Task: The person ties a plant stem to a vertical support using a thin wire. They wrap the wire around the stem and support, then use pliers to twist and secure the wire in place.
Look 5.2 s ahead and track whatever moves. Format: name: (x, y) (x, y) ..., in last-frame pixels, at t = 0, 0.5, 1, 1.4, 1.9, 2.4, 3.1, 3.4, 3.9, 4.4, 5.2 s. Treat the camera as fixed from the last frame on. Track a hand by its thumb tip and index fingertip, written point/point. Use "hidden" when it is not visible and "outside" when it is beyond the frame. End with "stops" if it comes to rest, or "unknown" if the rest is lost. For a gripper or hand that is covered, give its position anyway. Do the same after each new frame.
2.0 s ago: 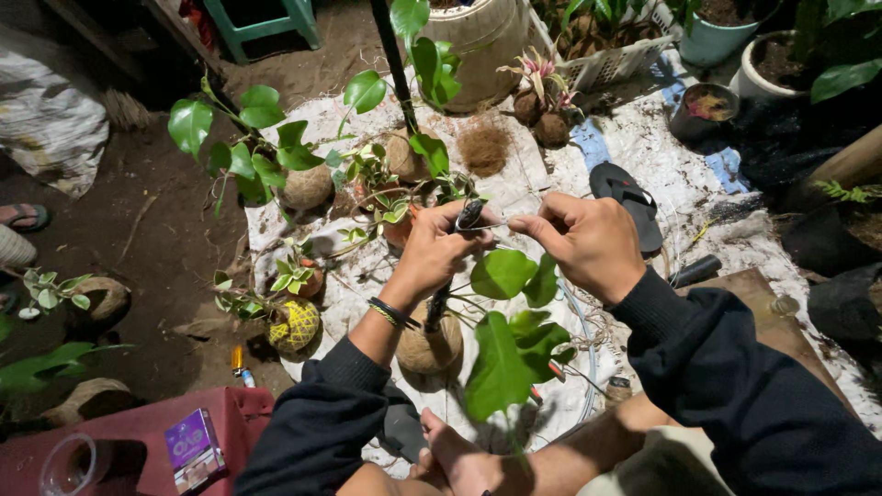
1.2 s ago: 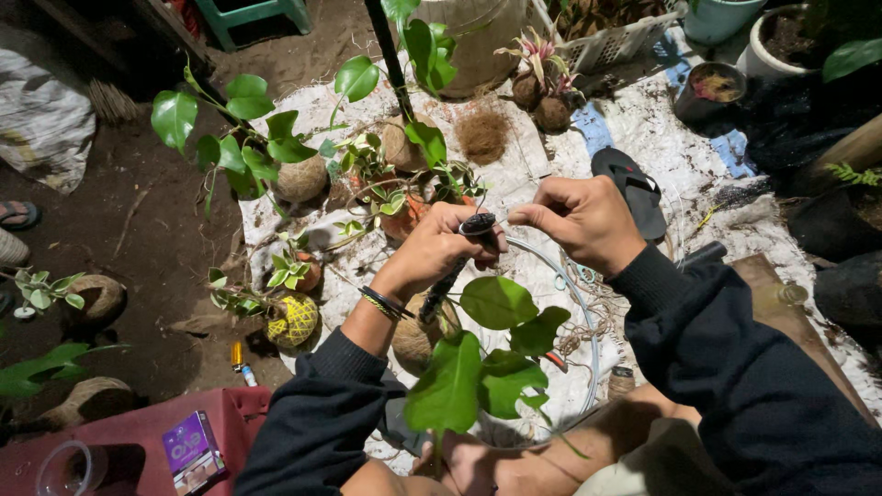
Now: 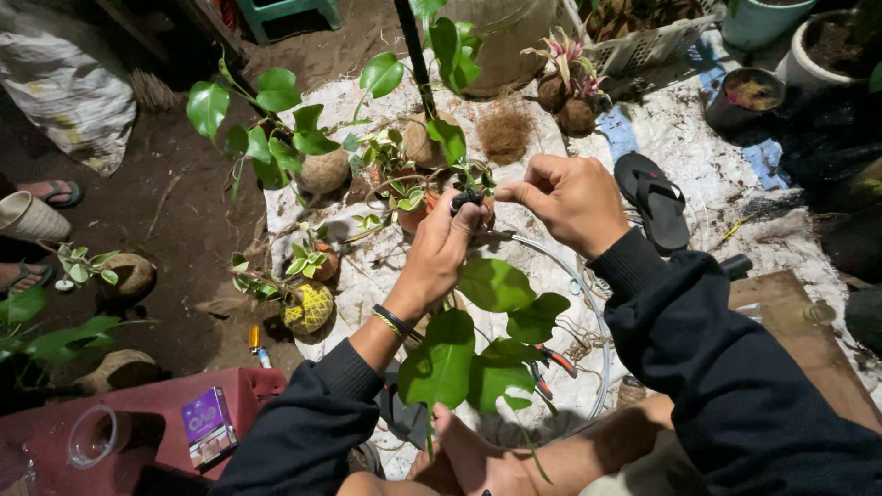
short thin tie wire: (489, 194) (489, 204) (493, 229) (493, 234) (469, 219) (466, 213) (502, 218) (498, 220) (487, 223) (464, 186) (480, 232)
left hand: (473, 205)/(482, 210) (487, 223)/(484, 228) (506, 245)/(486, 246) (506, 269)/(474, 255) (483, 260)/(476, 236) (486, 222)/(479, 208) (517, 264)/(495, 247) (504, 265)/(472, 247) (501, 288)/(479, 261) (494, 227)/(467, 201) (475, 217)/(460, 228)
right hand: (504, 188)/(529, 195) (507, 196)/(537, 201) (504, 216)/(538, 214) (509, 228)/(539, 229) (483, 212)/(495, 181) (480, 204)/(514, 209) (508, 219)/(525, 219) (512, 219)/(522, 224) (512, 230)/(478, 210) (500, 204)/(469, 185) (498, 242)/(493, 239)

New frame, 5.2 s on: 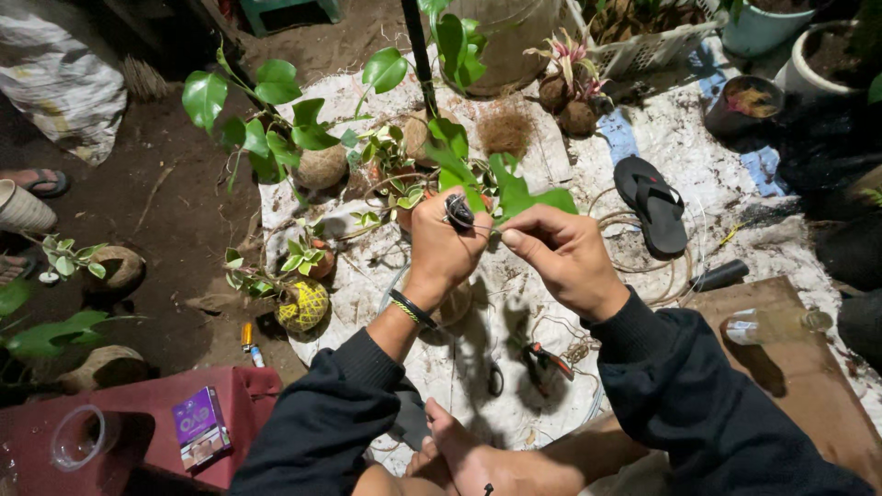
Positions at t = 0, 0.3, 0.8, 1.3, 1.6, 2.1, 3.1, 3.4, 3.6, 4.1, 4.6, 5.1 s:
leafy plant in a fiber ball with a black support pole: (444, 273) (449, 276) (453, 283) (447, 288) (449, 277) (441, 272) (445, 279) (457, 281) (458, 289) (444, 290) (439, 292) (446, 290)
short thin tie wire: (489, 229) (494, 239) (490, 242) (463, 226) (468, 193) (467, 209) (485, 205) (515, 203) (522, 218) (491, 160) (478, 185) (509, 199)
left hand: (483, 214)/(468, 225) (494, 225)/(466, 236) (505, 265)/(480, 254) (491, 287)/(493, 264) (501, 248)/(490, 215) (483, 225)/(480, 224) (509, 240)/(504, 241) (517, 266)/(490, 260) (517, 297)/(517, 275) (490, 247)/(478, 188) (490, 207)/(488, 201) (517, 239)/(497, 237)
right hand: (508, 240)/(502, 236) (512, 243)/(512, 245) (525, 235)/(522, 216) (528, 242)/(471, 210) (530, 221)/(473, 187) (505, 231)/(472, 204) (509, 230)/(493, 216) (526, 238)/(498, 197) (527, 264)/(494, 218) (487, 204)/(469, 176) (475, 227)/(463, 187) (506, 229)/(481, 205)

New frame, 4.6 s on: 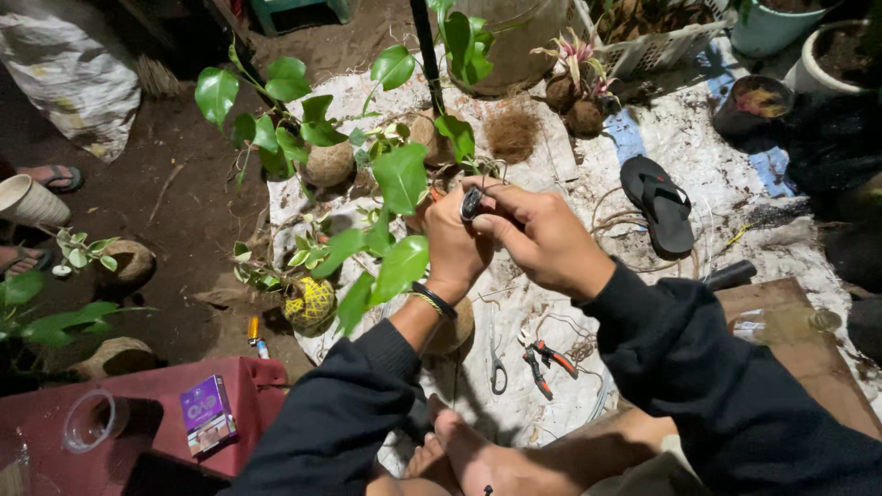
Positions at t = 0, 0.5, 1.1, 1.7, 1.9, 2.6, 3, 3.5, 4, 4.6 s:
leafy plant in a fiber ball with a black support pole: (446, 287) (454, 285) (454, 280) (455, 274) (453, 272) (456, 270) (453, 270) (449, 271) (450, 255) (452, 268)
short thin tie wire: (488, 179) (519, 193) (521, 195) (505, 203) (507, 204) (507, 204) (498, 226) (483, 240) (480, 191) (459, 209)
left hand: (499, 202)/(498, 196) (526, 234)/(506, 232) (519, 242)/(521, 212) (475, 195)/(489, 195) (484, 198)/(499, 211) (480, 195)/(500, 214) (481, 205)/(513, 216) (473, 209)/(500, 235) (506, 230)/(485, 186) (489, 214)/(504, 203)
right hand: (484, 221)/(472, 181) (516, 224)/(490, 199) (519, 211)/(506, 195) (508, 215)/(496, 199) (519, 217)/(506, 202) (521, 221)/(507, 192) (511, 244)/(488, 196) (501, 254)/(481, 218) (501, 211)/(484, 179) (469, 223)/(467, 200)

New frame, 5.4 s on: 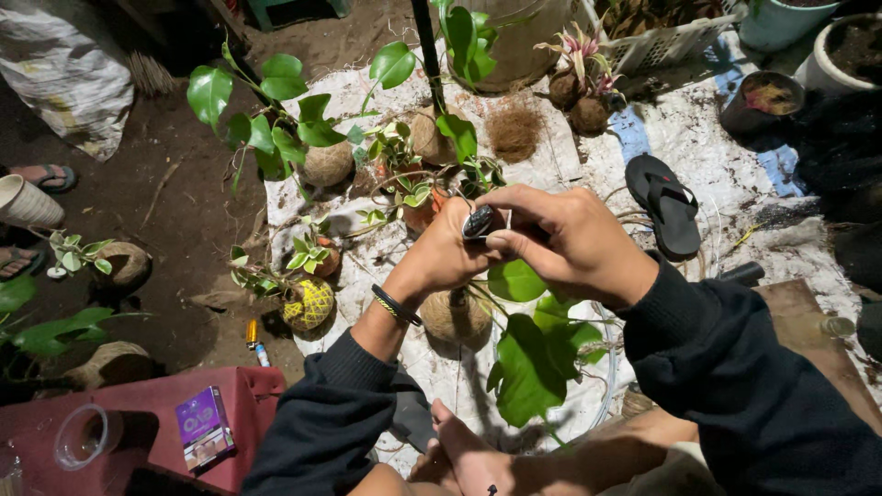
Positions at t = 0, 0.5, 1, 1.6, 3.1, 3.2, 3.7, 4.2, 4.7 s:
leafy plant in a fiber ball with a black support pole: (459, 289) (459, 287) (466, 278) (466, 279) (459, 292) (461, 293) (480, 284) (484, 270) (502, 260)
short thin tie wire: (496, 231) (480, 219) (499, 187) (496, 199) (495, 222) (499, 227) (499, 247) (505, 244) (521, 196)
left hand: (511, 251)/(498, 251) (512, 276)/(493, 260) (489, 206)/(514, 204) (483, 201)/(504, 222) (480, 206)/(490, 259) (500, 234)/(501, 248) (495, 248)/(509, 233) (505, 222)/(528, 230) (501, 221)/(523, 186)
right hand: (499, 237)/(483, 202) (505, 244)/(499, 225) (514, 210)/(526, 197) (529, 226)/(506, 203) (503, 259)/(527, 194) (502, 264)/(530, 193) (511, 270)/(509, 238) (510, 265)/(500, 232) (517, 214)/(514, 187)

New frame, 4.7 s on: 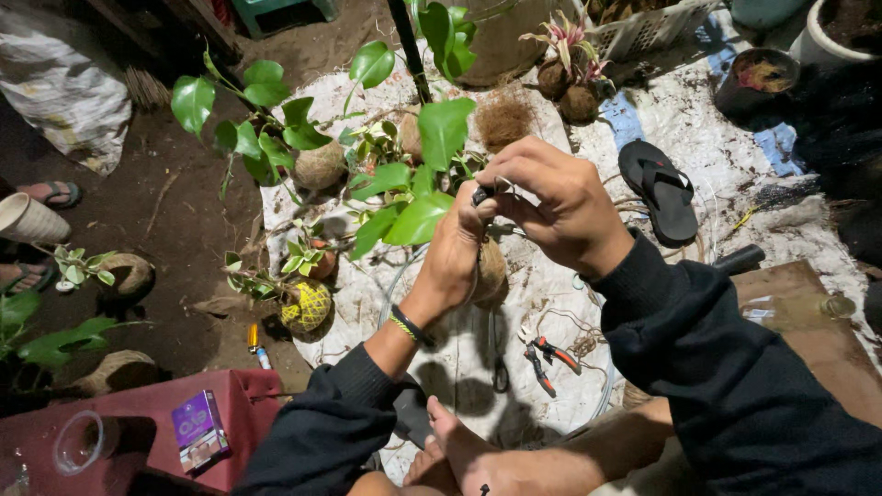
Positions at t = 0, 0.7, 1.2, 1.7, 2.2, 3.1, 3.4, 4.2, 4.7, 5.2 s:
leafy plant in a fiber ball with a black support pole: (478, 254) (483, 248) (472, 238) (474, 237) (461, 249) (475, 263) stops
short thin tie wire: (492, 189) (490, 187) (466, 174) (469, 172) (448, 182) (519, 200) (528, 211) (539, 217) stops
dark metal pliers: hidden hidden hidden hidden hidden (550, 297) (532, 271) stops
left hand: (471, 214)/(499, 180) (467, 192)/(501, 187) (442, 179)/(482, 185) (453, 182)/(478, 170) (431, 186)/(457, 183) (500, 209)/(520, 185) (509, 221)/(525, 195) (515, 225)/(526, 200) stops
right hand: (490, 207)/(483, 179) (495, 206)/(492, 168) (588, 317)/(579, 274) (436, 403)/(422, 429) (436, 412)/(416, 424) (545, 328)/(544, 296) (525, 295)/(538, 249) (505, 295)/(538, 245) (499, 294)/(539, 247) (523, 294)/(525, 272)

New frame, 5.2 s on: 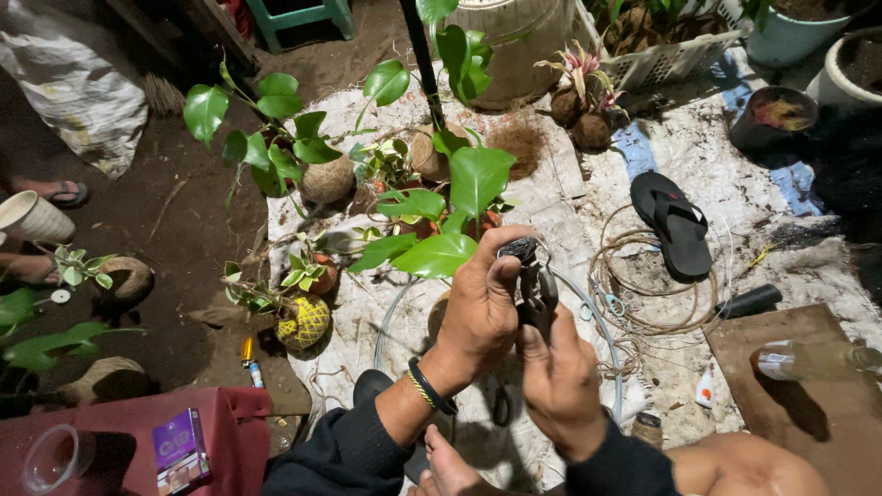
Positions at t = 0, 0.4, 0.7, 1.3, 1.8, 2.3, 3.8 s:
leafy plant in a fiber ball with a black support pole: (477, 292) (478, 292) (480, 291) (480, 291) (487, 293) (497, 293) (476, 287)
short thin tie wire: (543, 254) (552, 260) (555, 252) (553, 246) (561, 228) (568, 228) (540, 220)
dark metal pliers: (537, 299) (573, 301) (554, 303) (537, 291) (546, 285) (548, 302) (528, 289)
left hand: (516, 260)/(531, 238) (523, 260)/(539, 245) (526, 254)/(538, 236) (520, 264)/(546, 230) (539, 256)/(549, 227) (547, 261)/(549, 228) (515, 250)/(521, 218)
right hand: (526, 326)/(529, 304) (598, 325)/(581, 266) (556, 319)/(568, 271) (515, 301)/(552, 270) (538, 306)/(549, 275) (534, 324)/(556, 294) (498, 311)/(521, 286)

